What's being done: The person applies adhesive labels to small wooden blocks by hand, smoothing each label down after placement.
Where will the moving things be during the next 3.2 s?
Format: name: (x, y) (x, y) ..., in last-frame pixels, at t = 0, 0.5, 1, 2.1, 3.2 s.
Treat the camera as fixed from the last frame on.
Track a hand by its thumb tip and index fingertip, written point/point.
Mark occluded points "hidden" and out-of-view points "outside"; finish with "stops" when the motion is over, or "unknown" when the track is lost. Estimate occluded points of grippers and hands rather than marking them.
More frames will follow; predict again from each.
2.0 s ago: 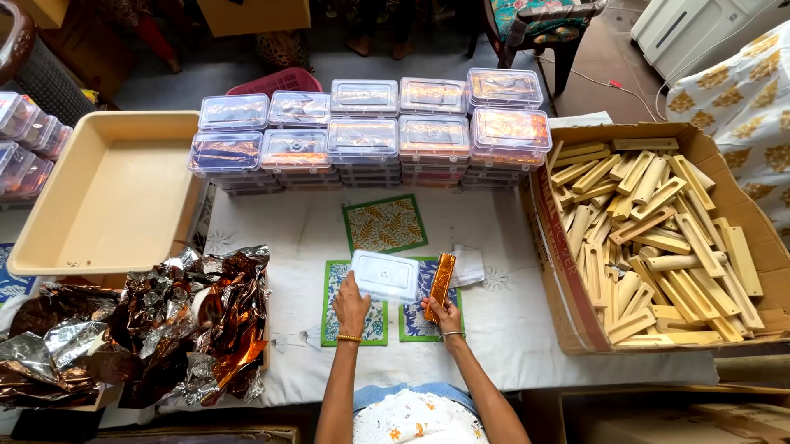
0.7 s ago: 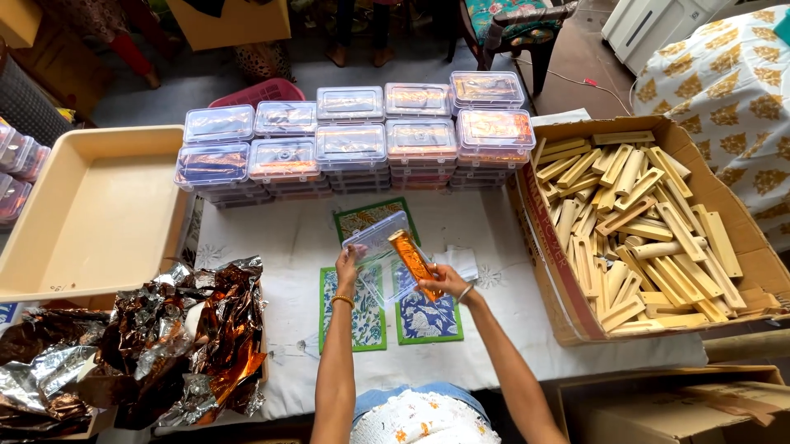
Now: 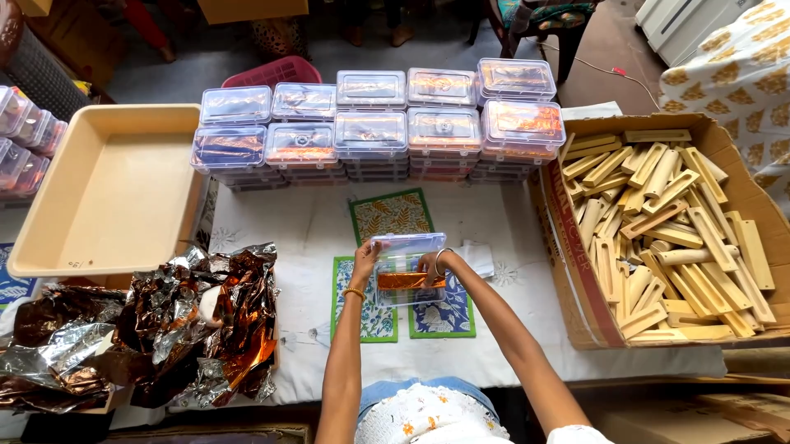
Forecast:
clear plastic hinged box: (409, 268) (407, 275) (409, 273) (409, 269) (399, 241)
orange foil packet: (410, 281) (406, 280) (403, 278) (399, 271) (395, 236)
left hand: (380, 240)/(389, 243) (395, 278)/(377, 265) (403, 291)/(398, 277) (407, 305)/(416, 297) (392, 269)/(400, 263)
right hand: (424, 290)/(418, 272) (426, 290)/(420, 271) (422, 290)/(414, 272) (421, 263)/(414, 257) (448, 322)/(450, 309)

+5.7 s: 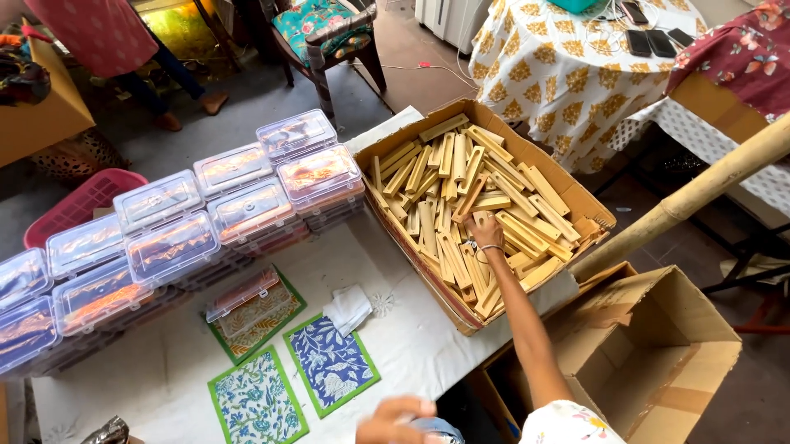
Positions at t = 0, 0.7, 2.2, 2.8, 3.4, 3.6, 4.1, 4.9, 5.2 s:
small white cloth: (348, 308) (348, 308) (348, 308) (364, 293) (356, 326) (362, 316) (333, 332) (325, 333) (315, 358)
grooved wooden block: hidden hidden (289, 355) (310, 346) (300, 347) (292, 352) (284, 357) stops
grooved wooden block: hidden hidden (314, 360) (340, 341) (325, 333) (314, 332) (328, 343) (332, 350) (341, 341)
left hand: outside outside/(556, 412) outside (339, 342)/(317, 328) (310, 352)/(299, 346) (306, 351)/(299, 351) (328, 362)/(323, 357) (320, 363)/(324, 353) (318, 361)/(329, 352)
right hand: (462, 214)/(485, 214) (434, 226)/(451, 213) (326, 333)/(315, 323) (371, 299)/(364, 284) (369, 308)/(377, 298) (372, 304)/(380, 293) (355, 320)/(347, 302) (340, 332)/(333, 316) (332, 357)/(322, 341)

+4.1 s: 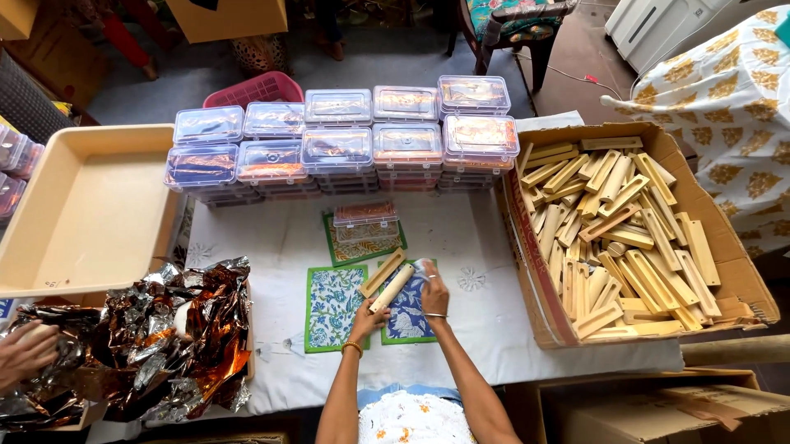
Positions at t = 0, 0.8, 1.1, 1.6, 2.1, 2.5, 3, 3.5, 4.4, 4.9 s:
small white cloth: (426, 268) (412, 265) (394, 279) (397, 274) (389, 283) (364, 303) (395, 277) (358, 315) (368, 302) (399, 277)
grooved wooden block: (391, 289) (393, 296) (403, 293) (402, 292) (384, 303) (389, 288) (381, 292) (386, 287) (389, 284) (380, 294)
left hand: (386, 304)/(382, 299) (380, 302)/(385, 296) (379, 299)/(388, 297) (361, 296)/(386, 298) (348, 298)/(375, 298) (343, 294)/(367, 293) (341, 291)/(374, 290) (339, 291)/(364, 289) (344, 289)/(367, 292) (343, 290)/(372, 292)
right hand: (427, 277)/(427, 259) (407, 283)/(406, 266) (391, 301)/(388, 284) (398, 296)/(391, 281) (386, 296)/(385, 278) (369, 316)/(359, 299) (395, 280)/(392, 263) (364, 316)/(352, 299) (368, 313)/(356, 296) (389, 284)/(386, 268)

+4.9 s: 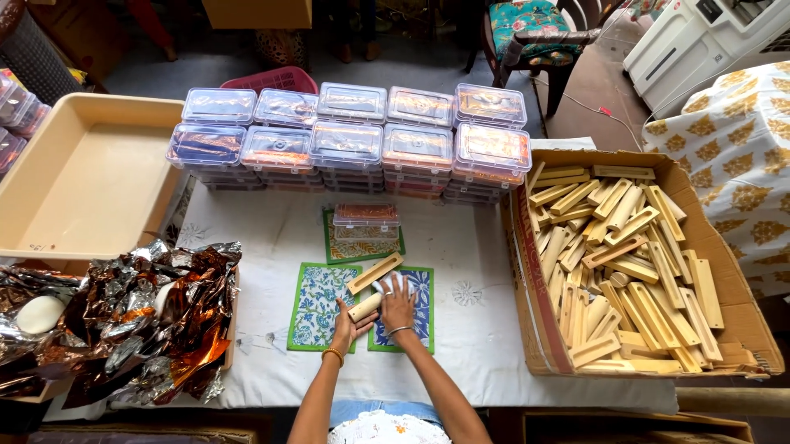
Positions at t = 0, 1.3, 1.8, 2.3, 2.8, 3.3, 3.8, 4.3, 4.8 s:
small white cloth: (395, 287) (354, 304) (402, 285) (357, 306) (401, 283) (353, 306) (394, 288) (365, 300) (392, 291)
right hand: (382, 295)/(380, 278) (352, 320)/(344, 302) (390, 291)/(387, 277) (355, 324)/(344, 305) (395, 293)/(391, 277) (355, 324)/(344, 303) (389, 299)/(386, 280) (367, 316)/(355, 297) (381, 305)/(379, 283)

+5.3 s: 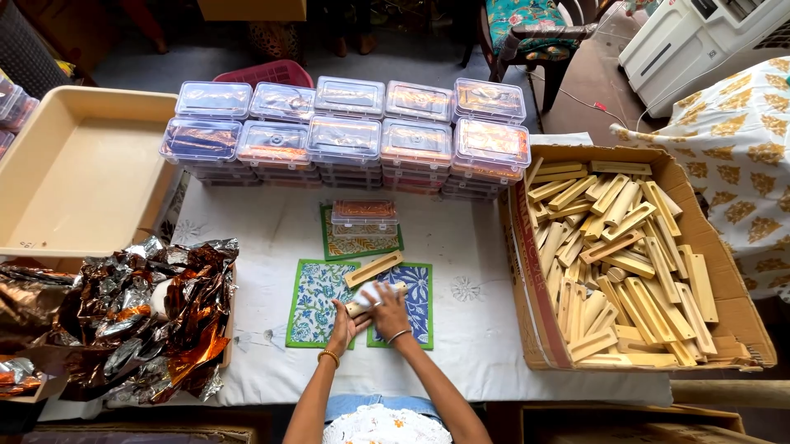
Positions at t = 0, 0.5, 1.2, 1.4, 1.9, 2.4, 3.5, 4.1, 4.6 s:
small white cloth: (372, 294) (357, 297) (379, 290) (358, 300) (398, 283) (378, 291) (385, 286) (400, 279) (373, 289)
left hand: (332, 297)/(360, 293) (334, 296)/(358, 293) (334, 294)/(363, 292) (334, 295)/(356, 291) (335, 294)/(362, 294) (334, 295)/(362, 293) (336, 293)/(363, 292) (362, 300)/(362, 293) (364, 306)/(363, 299)
right hand: (370, 308)/(360, 290) (359, 311)/(351, 292) (373, 304)/(366, 285) (358, 316)/(344, 297) (389, 296)/(383, 277) (373, 305)/(363, 288) (378, 301)/(372, 281) (392, 289)/(386, 274) (371, 303)/(360, 288)

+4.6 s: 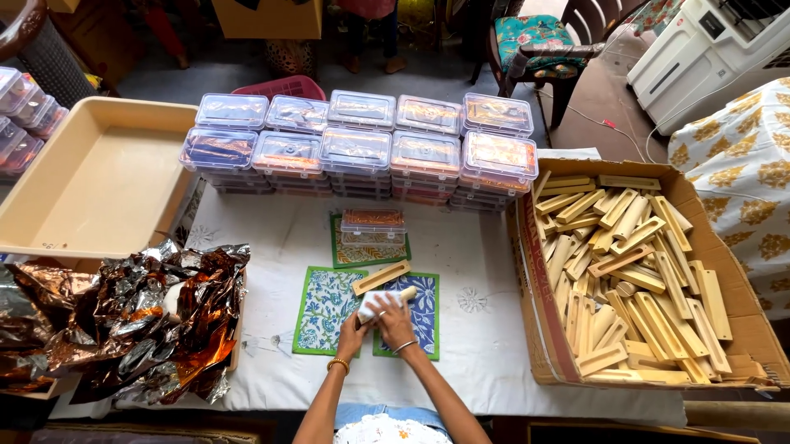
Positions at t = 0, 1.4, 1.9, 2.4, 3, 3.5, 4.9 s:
small white cloth: (379, 303) (416, 300) (420, 303) (423, 303) (417, 301) (381, 308) (407, 299)
left hand: (369, 320)/(369, 313) (400, 318)/(397, 301) unknown
right hand: (376, 317)/(366, 301) (410, 311)/(404, 295) (419, 311)/(407, 294) (420, 312)/(409, 295) (407, 315)/(408, 291) (393, 321)/(382, 307) (401, 312)/(396, 300)

